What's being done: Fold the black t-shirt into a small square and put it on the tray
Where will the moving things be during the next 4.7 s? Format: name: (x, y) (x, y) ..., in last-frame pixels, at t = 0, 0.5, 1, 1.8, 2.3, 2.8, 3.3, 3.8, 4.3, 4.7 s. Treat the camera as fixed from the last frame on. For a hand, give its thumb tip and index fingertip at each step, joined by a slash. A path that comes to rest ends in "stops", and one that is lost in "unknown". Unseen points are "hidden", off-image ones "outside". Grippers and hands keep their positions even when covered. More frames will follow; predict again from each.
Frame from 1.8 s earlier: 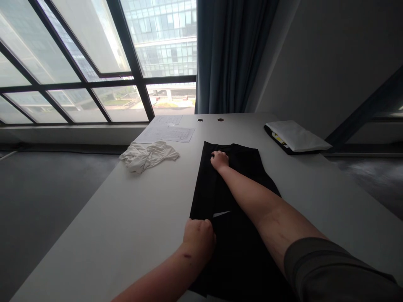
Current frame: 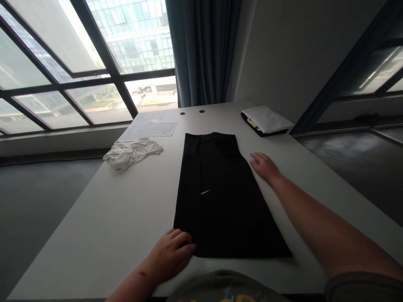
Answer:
black t-shirt: (220, 191) (220, 191) (216, 189) (212, 188) (205, 190) (208, 188) (209, 183) (206, 178) stops
left hand: (189, 251)/(196, 250) (240, 234)/(240, 233) (269, 236)/(277, 233) (247, 233)/(252, 232) (214, 246)/(221, 246) (212, 213)/(213, 197) (194, 199)/(191, 184) (194, 196)/(189, 182) (205, 240)/(207, 213) (204, 235)/(209, 223)
right hand: (250, 161)/(248, 155) (250, 163)/(244, 160) (251, 152)/(242, 154) (230, 134)/(230, 138) (207, 140)/(206, 137) (207, 146)/(207, 141) (217, 142)/(214, 140) (230, 192)/(221, 181) (228, 232)/(214, 228) (231, 234)/(223, 234)

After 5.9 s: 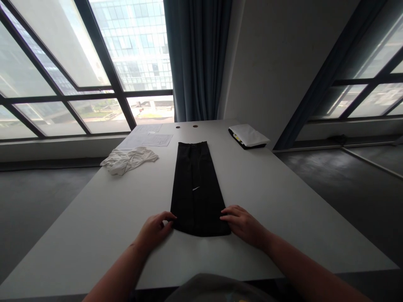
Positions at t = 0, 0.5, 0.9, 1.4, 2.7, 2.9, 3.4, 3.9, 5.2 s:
black t-shirt: (196, 185) (196, 185) (196, 187) (198, 186) (197, 181) (199, 186) (199, 186) (199, 186) (203, 195)
left hand: (170, 222)/(173, 219) (167, 228)/(178, 219) (171, 229)/(180, 227) (175, 209)/(180, 206) (178, 206)/(180, 198) (180, 209)/(177, 194) (179, 215)/(179, 197) (179, 226)/(184, 209) (184, 156)/(184, 152)
right hand: (230, 224)/(220, 221) (229, 223)/(216, 220) (227, 228)/(220, 227) (225, 199)/(220, 200) (211, 209)/(209, 194) (212, 210)/(211, 195) (215, 219)/(212, 202) (226, 221)/(218, 208) (215, 155)/(212, 152)

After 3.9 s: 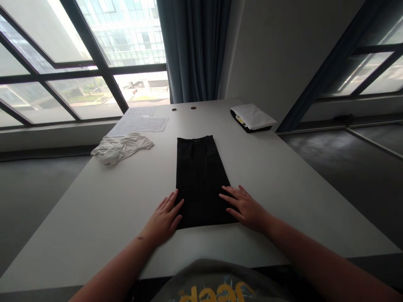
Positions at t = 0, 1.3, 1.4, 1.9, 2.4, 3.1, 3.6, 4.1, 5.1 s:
black t-shirt: (201, 180) (203, 183) (203, 182) (203, 179) (204, 192) stops
left hand: (178, 215)/(183, 199) (181, 142)/(182, 138) (180, 141)/(181, 136) (181, 151)/(181, 145) (177, 180)/(183, 173) (182, 181)/(185, 180) (175, 163)/(178, 157) (175, 161)/(179, 160) (188, 163)/(186, 155)
right hand: (227, 209)/(219, 196) (215, 140)/(212, 137) (217, 139)/(214, 135) (218, 146)/(218, 145) (227, 176)/(217, 173) (227, 175)/(218, 174) (225, 159)/(219, 154) (221, 157)/(218, 157) (214, 162)/(211, 156)

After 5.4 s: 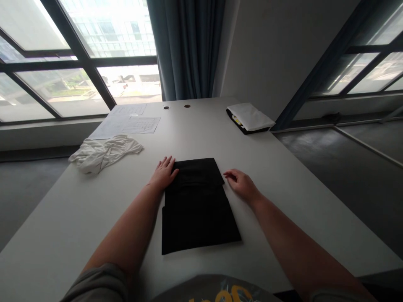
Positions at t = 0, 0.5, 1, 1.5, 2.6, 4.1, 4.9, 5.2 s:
black t-shirt: (196, 204) (196, 204) (196, 204) (197, 204) (196, 208) (198, 203) (197, 193) (195, 187)
left hand: (178, 169)/(176, 159) (200, 182)/(204, 178) (203, 181)/(205, 181) (199, 181)/(201, 182) (215, 192)/(222, 185) (181, 179)/(183, 168) (165, 236)/(179, 230) (165, 223)/(173, 216)
right hand: (228, 177)/(223, 175) (220, 176)/(216, 175) (221, 176)/(216, 175) (223, 181)/(220, 181) (213, 160)/(211, 159) (202, 172)/(200, 161) (240, 224)/(223, 219) (228, 223)/(218, 210)

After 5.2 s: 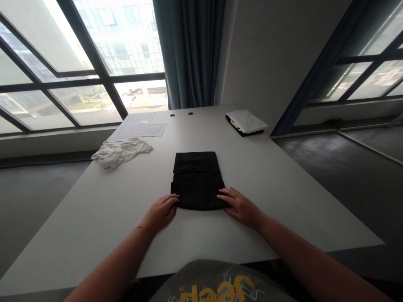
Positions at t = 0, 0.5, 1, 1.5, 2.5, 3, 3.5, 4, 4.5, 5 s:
black t-shirt: (198, 180) (198, 177) (202, 176) (206, 189) (202, 184) (202, 186) (202, 186) (205, 185) (194, 205) (194, 205)
left hand: (172, 208)/(179, 202) (176, 198)/(181, 190) (175, 191)/(181, 186) (179, 183)/(181, 184) (194, 177)/(190, 169) (188, 183)/(181, 172) (197, 186)/(192, 172) (194, 183)/(192, 172) (195, 184)/(191, 184) (192, 185)/(193, 182)
right hand: (227, 210)/(217, 198) (230, 201)/(213, 190) (228, 193)/(223, 191) (235, 180)/(234, 184) (211, 175)/(211, 166) (209, 180)/(212, 169) (215, 182)/(218, 171) (217, 181)/(218, 170) (210, 190)/(204, 184) (207, 182)/(201, 179)

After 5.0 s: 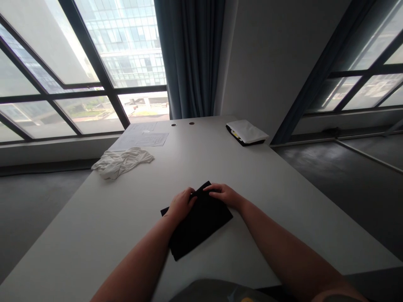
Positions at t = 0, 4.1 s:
left hand: (194, 197)/(195, 194) (189, 205)/(195, 193)

